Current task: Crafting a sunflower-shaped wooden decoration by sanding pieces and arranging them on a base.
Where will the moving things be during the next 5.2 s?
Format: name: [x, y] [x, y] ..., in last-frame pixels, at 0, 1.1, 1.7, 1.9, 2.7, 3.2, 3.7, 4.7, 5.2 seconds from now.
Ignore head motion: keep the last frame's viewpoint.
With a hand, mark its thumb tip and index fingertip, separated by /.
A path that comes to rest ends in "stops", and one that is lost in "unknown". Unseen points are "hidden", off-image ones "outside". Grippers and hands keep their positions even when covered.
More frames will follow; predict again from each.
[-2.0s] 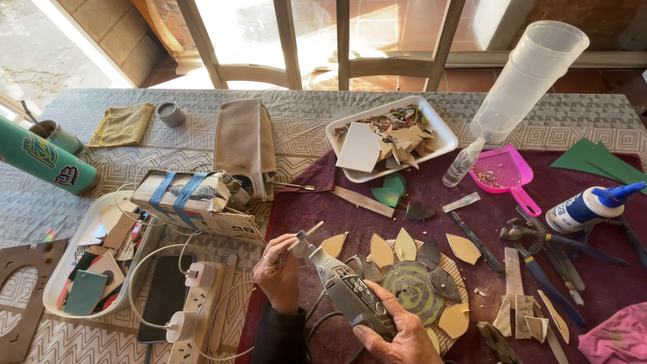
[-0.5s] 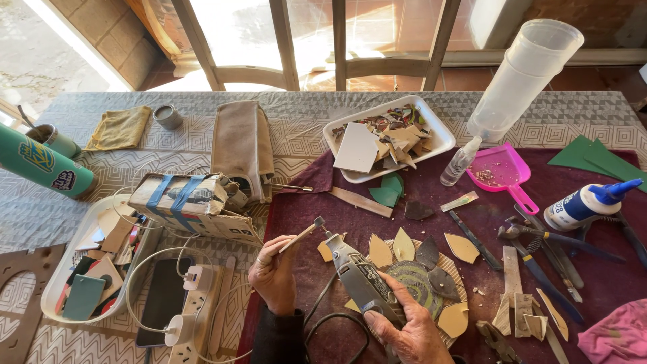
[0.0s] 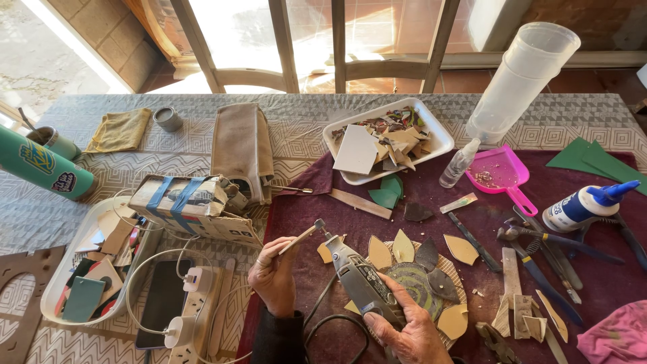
grey corded rotary tool: [362, 282] [361, 281] [347, 292] [340, 297] [344, 292] [362, 280] [365, 275] [357, 285] [359, 283]
right hand: [369, 316]/[375, 276] [368, 317]/[373, 276] [356, 328]/[365, 278] [352, 335]/[358, 286] [356, 330]/[362, 280] [369, 315]/[379, 271] [373, 311]/[381, 273] [368, 320]/[372, 277] [368, 318]/[374, 274]

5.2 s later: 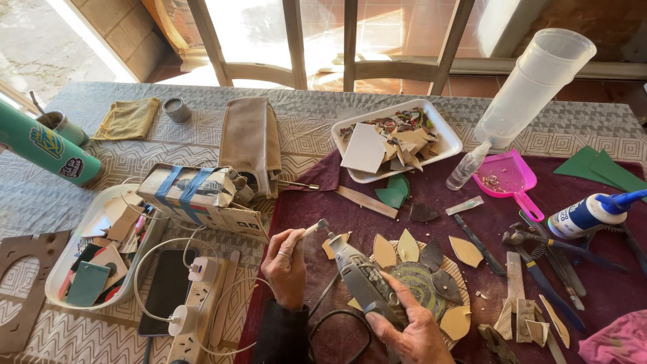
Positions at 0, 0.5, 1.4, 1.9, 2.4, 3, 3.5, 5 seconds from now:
grey corded rotary tool: [364, 282] [365, 281] [362, 282] [360, 285] [361, 284] [361, 284] [367, 278] [350, 291]
right hand: [372, 317]/[379, 273] [373, 317]/[380, 273] [371, 317]/[377, 273] [370, 318]/[377, 273] [371, 320]/[377, 275] [370, 318]/[376, 274] [374, 315]/[382, 274] [361, 327]/[367, 280]

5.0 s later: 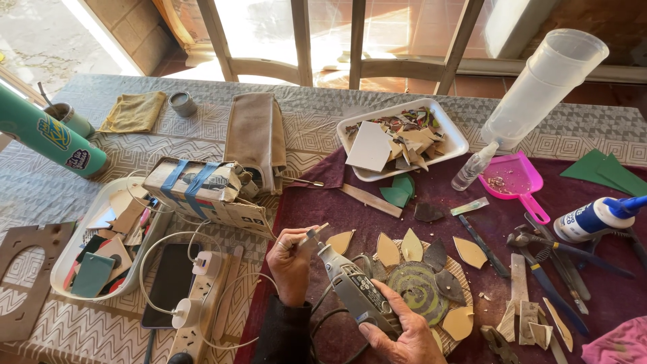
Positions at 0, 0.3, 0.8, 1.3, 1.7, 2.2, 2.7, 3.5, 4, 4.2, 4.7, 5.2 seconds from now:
grey corded rotary tool: [354, 289] [352, 290] [363, 283] [359, 284] [351, 291] [351, 290] [358, 287] [351, 292] [371, 276] [363, 284] [362, 284] [368, 281]
right hand: [365, 326]/[372, 279] [365, 327]/[370, 279] [372, 318]/[379, 274] [367, 322]/[375, 276] [364, 330]/[371, 281] [365, 329]/[371, 280] [366, 326]/[375, 277] [364, 331]/[371, 280] [380, 312]/[388, 273] [371, 317]/[377, 275] stops

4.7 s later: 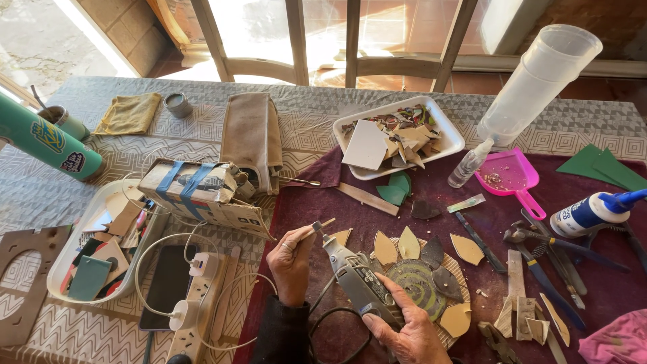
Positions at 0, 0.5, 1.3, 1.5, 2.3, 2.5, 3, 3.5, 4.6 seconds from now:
grey corded rotary tool: [359, 283] [365, 280] [358, 285] [363, 280] [363, 280] [357, 284] [361, 282] [363, 282] [372, 275]

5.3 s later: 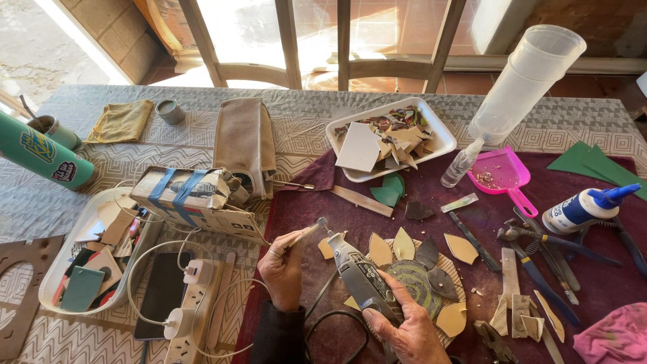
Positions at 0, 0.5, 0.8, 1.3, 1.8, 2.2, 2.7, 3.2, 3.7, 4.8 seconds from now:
grey corded rotary tool: [363, 279] [354, 286] [366, 275] [367, 276] [364, 278] [362, 280] [356, 284] [350, 288] [348, 290] [354, 286]
right hand: [367, 313]/[376, 272] [362, 320]/[369, 275] [372, 311]/[382, 272] [372, 309]/[382, 272] [370, 311]/[380, 272] [367, 314]/[376, 272] [364, 317]/[372, 274] [360, 322]/[366, 277] [359, 326]/[365, 280] [362, 319]/[370, 275]

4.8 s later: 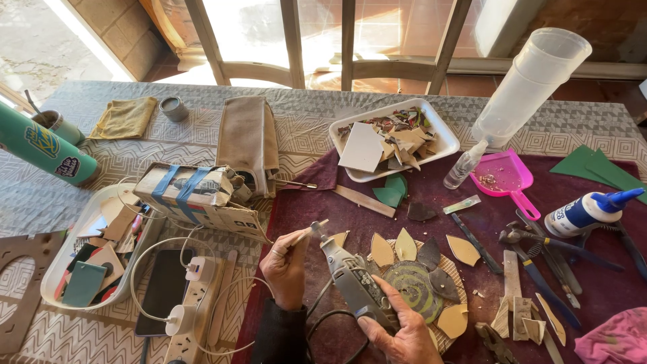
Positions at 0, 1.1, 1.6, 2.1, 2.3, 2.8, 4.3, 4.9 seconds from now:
grey corded rotary tool: [356, 285] [368, 276] [369, 276] [366, 279] [361, 282] [352, 287] [360, 281] [368, 275]
right hand: [364, 318]/[371, 275] [373, 311]/[383, 271] [373, 310]/[383, 272] [370, 314]/[381, 274] [368, 317]/[378, 274] [362, 323]/[370, 275] [368, 316]/[379, 272] [374, 306]/[384, 270]

